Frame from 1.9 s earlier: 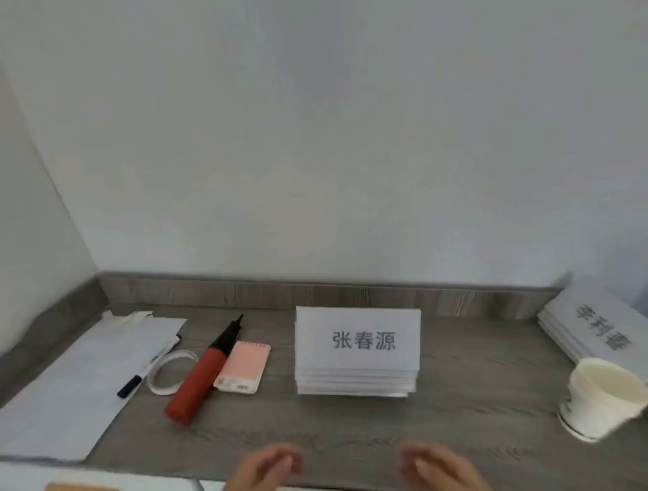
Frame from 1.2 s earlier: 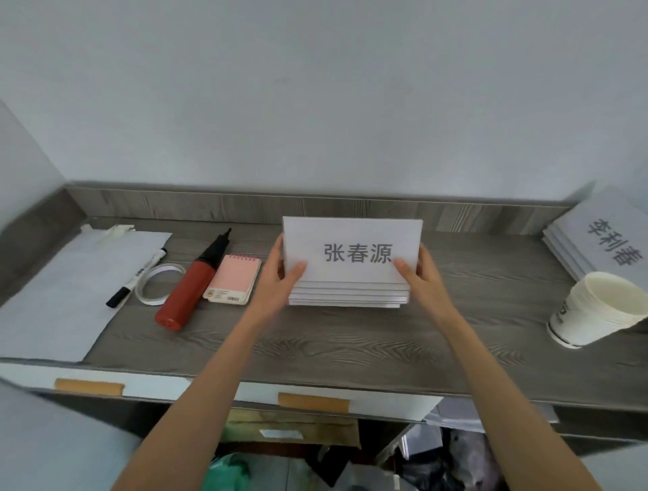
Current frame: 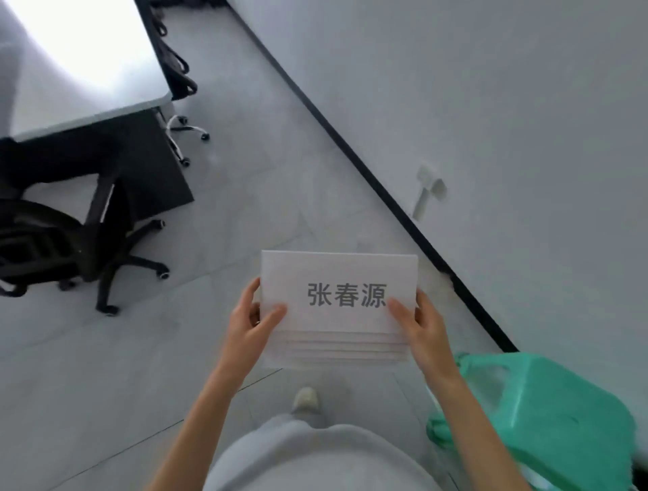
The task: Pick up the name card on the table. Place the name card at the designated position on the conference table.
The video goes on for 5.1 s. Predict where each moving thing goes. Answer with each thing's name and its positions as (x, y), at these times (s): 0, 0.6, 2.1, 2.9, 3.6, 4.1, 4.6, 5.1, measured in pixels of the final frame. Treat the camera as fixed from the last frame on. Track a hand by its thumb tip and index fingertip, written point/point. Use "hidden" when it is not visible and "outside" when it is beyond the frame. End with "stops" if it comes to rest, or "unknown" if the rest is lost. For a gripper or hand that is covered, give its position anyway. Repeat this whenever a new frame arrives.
white name card 张春源: (339, 292) (211, 149) (109, 48) (94, 32) (3, 71) (13, 85) outside outside
stack of white name cards: (338, 344) (225, 185) (114, 60) (107, 56) stops
left hand: (284, 306)/(269, 275) (167, 150)/(153, 149) (78, 41)/(65, 38) (53, 24)/(50, 17) outside outside outside (44, 55)/(47, 52)
right hand: (388, 299)/(391, 282) (236, 132)/(237, 130) (121, 43)/(124, 33) (113, 15)/(102, 6) (17, 45)/(18, 50) (43, 83)/(45, 75) (16, 79)/(14, 73) (55, 13)/(49, 7)

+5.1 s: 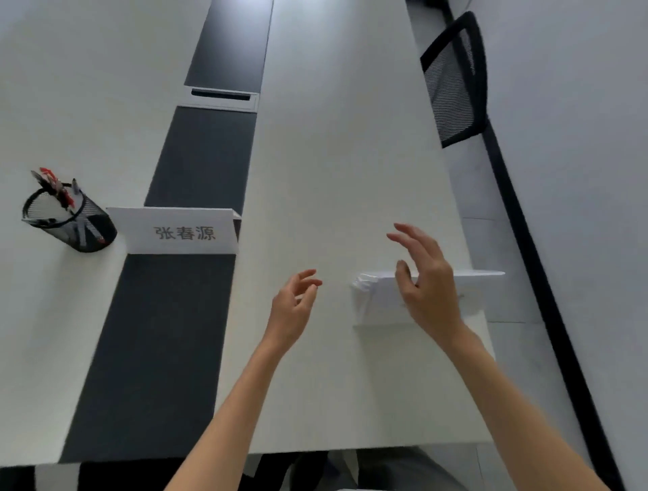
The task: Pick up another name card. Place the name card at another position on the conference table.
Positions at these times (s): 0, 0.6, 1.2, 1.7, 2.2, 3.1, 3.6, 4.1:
white name card 左铉封: (405, 297) (453, 302) (539, 274) (471, 168) (387, 160) (397, 174) (355, 70) (332, 104)
stack of white name cards: (400, 309) (444, 322) (540, 316) (488, 201) (407, 171) (398, 185) stops
left hand: (313, 286)/(318, 271) (415, 318)/(394, 294) (525, 291)/(484, 275) (455, 194)/(434, 182) (401, 187)/(377, 198) (398, 206)/(385, 199) (347, 73)/(330, 76) (325, 117)/(312, 118)
right hand: (402, 260)/(390, 232) (491, 291)/(489, 267) (564, 262)/(556, 265) (497, 146)/(486, 144) (399, 136)/(377, 122) (387, 132)/(382, 132) (364, 26)/(352, 30) (334, 73)/(322, 73)

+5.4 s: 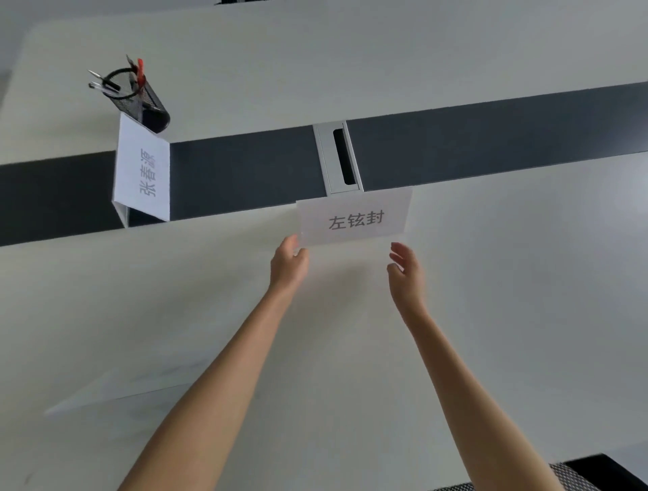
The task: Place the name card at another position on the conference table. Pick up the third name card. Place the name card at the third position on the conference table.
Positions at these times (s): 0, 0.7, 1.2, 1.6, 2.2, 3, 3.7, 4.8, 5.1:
white name card 余世芬: (142, 390) (136, 429) outside outside outside outside outside outside outside
stack of white name cards: (142, 400) (157, 435) outside outside outside outside outside outside outside
left hand: (303, 251)/(302, 239) (71, 416)/(81, 380) outside/(133, 475) outside outside outside outside outside outside
right hand: (391, 270)/(389, 246) (222, 396)/(239, 351) outside outside outside outside outside outside outside

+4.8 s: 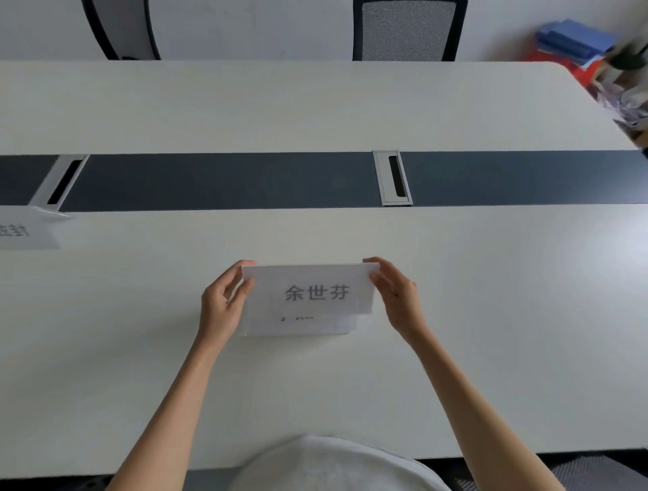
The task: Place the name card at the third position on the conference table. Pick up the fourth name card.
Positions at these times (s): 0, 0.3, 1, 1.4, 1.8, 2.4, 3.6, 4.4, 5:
white name card 余世芬: (310, 290) (403, 232) (416, 256) (413, 224) (410, 216) stops
white name card 李杰: (299, 324) (299, 324) (299, 324) (299, 324) (299, 324) (297, 314) outside outside outside
stack of white name cards: (299, 328) (299, 328) (299, 328) (299, 328) (299, 328) (299, 329) outside outside outside
left hand: (253, 279)/(258, 265) (355, 215)/(353, 205) (383, 254)/(385, 254) (376, 236)/(383, 220) (345, 224)/(348, 216) (250, 296)/(245, 282) outside outside outside
right hand: (371, 274)/(363, 265) (469, 218)/(460, 206) (467, 280)/(466, 258) (456, 249)/(447, 223) (440, 267)/(433, 249) (351, 305)/(348, 285) outside outside outside

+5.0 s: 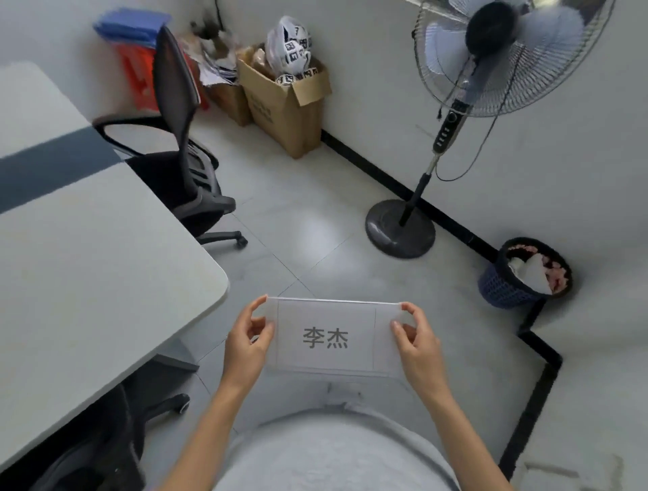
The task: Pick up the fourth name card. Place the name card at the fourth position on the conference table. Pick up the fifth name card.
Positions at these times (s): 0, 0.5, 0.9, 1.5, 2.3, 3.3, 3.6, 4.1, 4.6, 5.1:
white name card 李杰: (330, 336) (204, 210) (102, 205) (72, 208) outside outside outside outside outside outside
white name card 张春源: hidden hidden hidden hidden (55, 215) (55, 215) (55, 215) (55, 215) (55, 215) (76, 215)
stack of white name cards: (330, 368) (222, 237) (131, 222) (97, 219) (67, 222) (67, 222) (67, 222) (67, 222) (67, 222) (93, 220)
left hand: (272, 321)/(271, 295) (152, 247)/(133, 232) (73, 262)/(39, 262) (78, 261)/(61, 264) outside outside outside outside outside (70, 260)/(60, 269)
right hand: (394, 320)/(394, 306) (243, 185)/(236, 177) (122, 180)/(101, 170) (56, 191)/(38, 201) outside outside outside outside (4, 199)/outside (61, 193)/(44, 205)

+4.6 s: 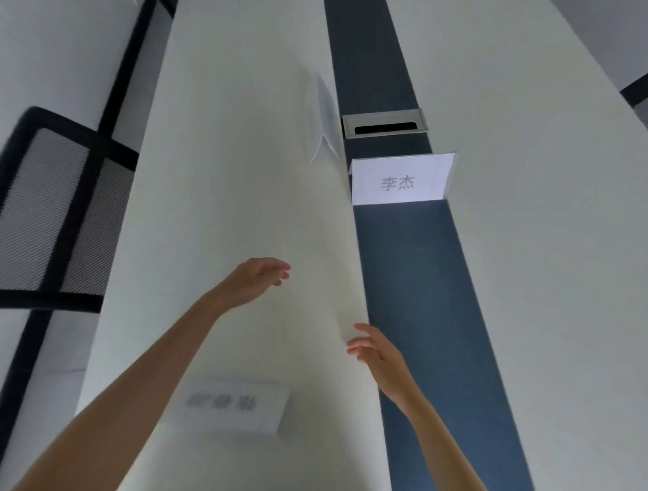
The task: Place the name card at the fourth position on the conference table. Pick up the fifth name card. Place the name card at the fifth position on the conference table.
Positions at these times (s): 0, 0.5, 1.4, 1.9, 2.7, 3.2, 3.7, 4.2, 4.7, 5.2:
white name card 张春源: (228, 406) (247, 388) outside outside outside outside outside (605, 323) (571, 352) (582, 297)
stack of white name cards: (228, 417) (201, 458) outside hidden outside outside outside outside outside outside
left hand: (283, 271)/(292, 269) (126, 419)/(144, 397) outside outside outside outside outside outside outside outside
right hand: (361, 347)/(349, 328) (265, 443)/(264, 409) outside unknown

